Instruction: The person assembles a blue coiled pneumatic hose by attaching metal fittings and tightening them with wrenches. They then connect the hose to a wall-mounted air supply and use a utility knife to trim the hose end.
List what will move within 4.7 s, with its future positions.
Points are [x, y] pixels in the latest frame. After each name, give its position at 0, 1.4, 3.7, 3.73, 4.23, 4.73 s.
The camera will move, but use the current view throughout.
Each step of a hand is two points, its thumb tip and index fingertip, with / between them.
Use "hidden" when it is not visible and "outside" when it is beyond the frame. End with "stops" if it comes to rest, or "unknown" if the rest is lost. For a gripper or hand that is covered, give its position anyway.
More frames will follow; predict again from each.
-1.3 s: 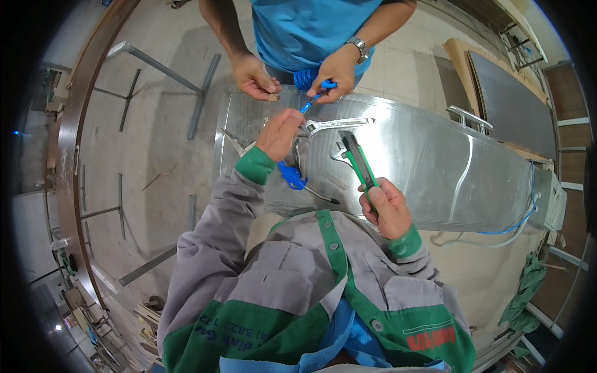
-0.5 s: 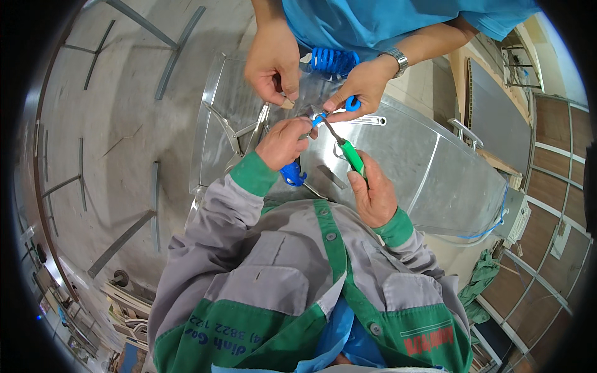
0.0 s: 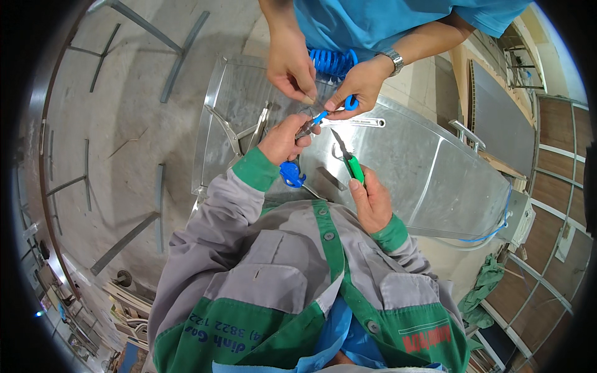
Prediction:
green utility knife: [353, 165] [339, 157] [367, 191] [369, 191] [403, 190] [385, 183]
blue coiled pneumatic hose: [331, 62] [331, 60] [370, 69] stops
metal fitting with blue hose stub: [305, 130] [311, 134] [293, 139] [294, 140] [293, 136] [291, 133]
left hand: [303, 119]/[315, 133] [312, 136]/[304, 142] [292, 141]/[288, 125] [293, 141]/[289, 125] [208, 124]/[203, 115] [301, 174]/[297, 164]
right hand: [354, 182]/[354, 168] [337, 170]/[349, 168] [358, 197]/[365, 196] [360, 195]/[366, 195] [390, 189]/[390, 193] [382, 193]/[390, 185]

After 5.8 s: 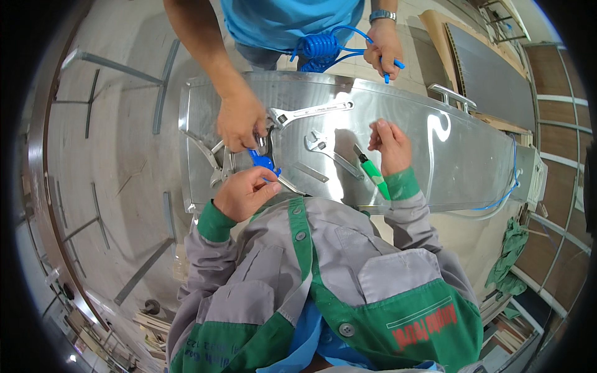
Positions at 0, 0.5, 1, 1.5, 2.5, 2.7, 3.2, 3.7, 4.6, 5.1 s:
green utility knife: [372, 173] [372, 173] [372, 173] [372, 173] [372, 173] [372, 173] [372, 173] [371, 179] [320, 199] [319, 194]
blue coiled pneumatic hose: [318, 48] [318, 48] [326, 49] [274, 8] [239, 33] [273, 53] [294, 108] [252, 126] [298, 133] [321, 106]
left hand: [271, 185]/[269, 183] [246, 179]/[238, 172] [263, 179]/[257, 171] [268, 79]/[291, 86] [206, 107]/[248, 104] [234, 139]/[252, 151] [275, 177]/[279, 174] [271, 177]/[274, 168] [288, 205]/[277, 190] [293, 200]/[276, 194]
right hand: [380, 125]/[373, 131] [362, 147]/[360, 148] [339, 42]/[322, 55] [375, 13]/[348, 18] [240, 147]/[228, 120] [255, 164]/[254, 145] [344, 166]/[355, 139] [364, 194]/[370, 177] [322, 206]/[331, 195] [321, 202]/[331, 193]

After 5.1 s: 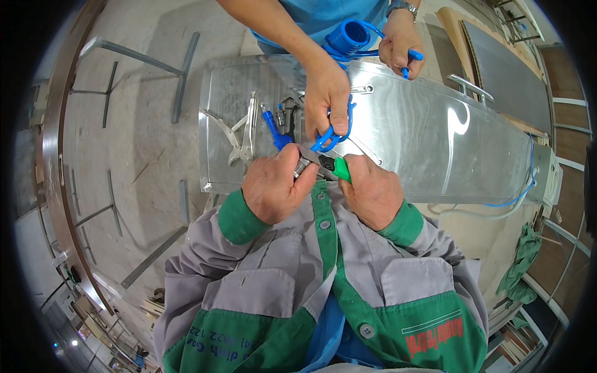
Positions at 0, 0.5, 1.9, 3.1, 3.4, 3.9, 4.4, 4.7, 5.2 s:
green utility knife: [340, 168] [329, 171] [328, 171] [319, 163] [343, 156] [341, 163] hidden hidden hidden
blue coiled pneumatic hose: [345, 51] [352, 66] [341, 73] [332, 67] [330, 66] [293, 62] [286, 59] [281, 67] [285, 63]
left hand: [313, 171]/[296, 164] [307, 169]/[296, 185] [287, 157]/[292, 182] [282, 157]/[282, 182] [272, 162]/[276, 189] [285, 146]/[288, 149] [285, 156]/[285, 166] [285, 167]/[271, 170] [281, 157]/[278, 146]
right hand: [341, 178]/[352, 167] [333, 181]/[341, 170] [318, 176]/[330, 166] [311, 157]/[323, 155] [331, 158]/[340, 155] [336, 175]/[344, 159] [292, 169]/[291, 154] [286, 168]/[298, 173] [299, 140]/[298, 168]

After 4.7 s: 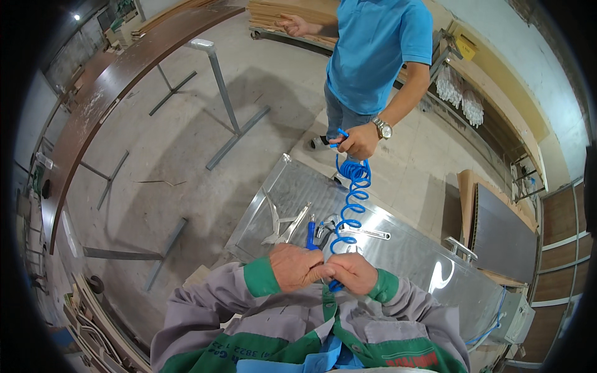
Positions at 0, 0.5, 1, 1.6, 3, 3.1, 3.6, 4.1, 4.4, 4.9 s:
green utility knife: hidden hidden hidden hidden [355, 283] [355, 283] [355, 283] [351, 283] [373, 294] [376, 273]
blue coiled pneumatic hose: [354, 205] [367, 210] [364, 224] [351, 219] [361, 251] [358, 247] [358, 223] [374, 218] [375, 216] [377, 222]
left hand: [329, 268]/[313, 266] [346, 262]/[336, 254] [333, 279]/[318, 262] [359, 251]/[347, 235] [328, 257]/[321, 258] [322, 253]/[317, 259] [321, 240]/[315, 246] [336, 239]/[336, 241] [339, 226]/[339, 233] [348, 255]/[353, 258]
right hand: [327, 269]/[329, 276] [354, 256]/[341, 272] [343, 267]/[337, 273] [370, 237]/[360, 250] [373, 262]/[376, 258] [378, 263]/[381, 260] [367, 217]/[373, 220] [353, 293]/[360, 285] [365, 300]/[372, 290] [369, 280]/[373, 271]

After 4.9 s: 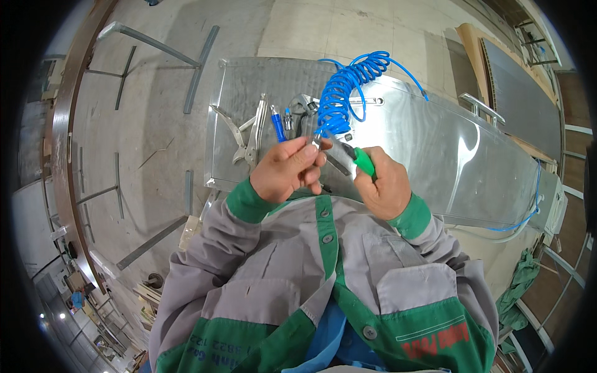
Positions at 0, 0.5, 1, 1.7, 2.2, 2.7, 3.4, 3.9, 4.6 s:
green utility knife: [362, 160] [365, 156] [423, 118] [362, 140] [423, 119] [368, 107] [359, 138] [356, 137] [372, 138]
blue coiled pneumatic hose: [341, 87] [351, 85] [352, 81] [348, 78] [350, 76] [342, 76] [344, 73] stops
left hand: [314, 145]/[327, 146] [336, 149]/[336, 153] [315, 145]/[324, 151] [328, 136]/[328, 131] [310, 138]/[318, 144] [319, 118]/[332, 137] [313, 109]/[325, 128] [326, 114]/[336, 140] [334, 131]/[344, 155]
right hand: [360, 170]/[362, 157] [365, 166]/[373, 155] [403, 124]/[411, 124] [350, 155]/[372, 147] [406, 124]/[416, 129] [345, 120]/[338, 114] [349, 147]/[349, 149] [347, 147]/[359, 139] [371, 145]/[377, 140]

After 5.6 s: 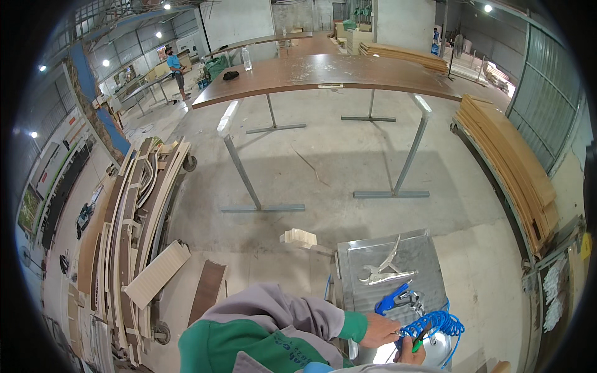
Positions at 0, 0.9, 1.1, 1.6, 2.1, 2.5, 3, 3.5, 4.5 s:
green utility knife: [417, 344] [471, 329] [411, 367] [401, 365] [399, 351] [401, 346] [398, 352] [390, 360] [420, 340]
blue coiled pneumatic hose: [438, 323] [400, 349] [399, 343] [439, 330] [438, 320] [441, 316] [444, 319] stops
left hand: [396, 339]/[391, 333] [342, 350]/[336, 353] [350, 337]/[351, 349] [398, 340]/[395, 346] [397, 328]/[396, 331] [403, 310]/[397, 323] [406, 322]/[394, 328] [398, 331]/[390, 331] [407, 324]/[399, 332]
right hand: [406, 335]/[400, 341] [464, 325]/[472, 332] [392, 366]/[396, 371] [404, 361]/[390, 364] [401, 343]/[391, 349] [406, 338]/[394, 343] [402, 344]/[390, 353] [395, 346]/[383, 359] [412, 334]/[412, 326]

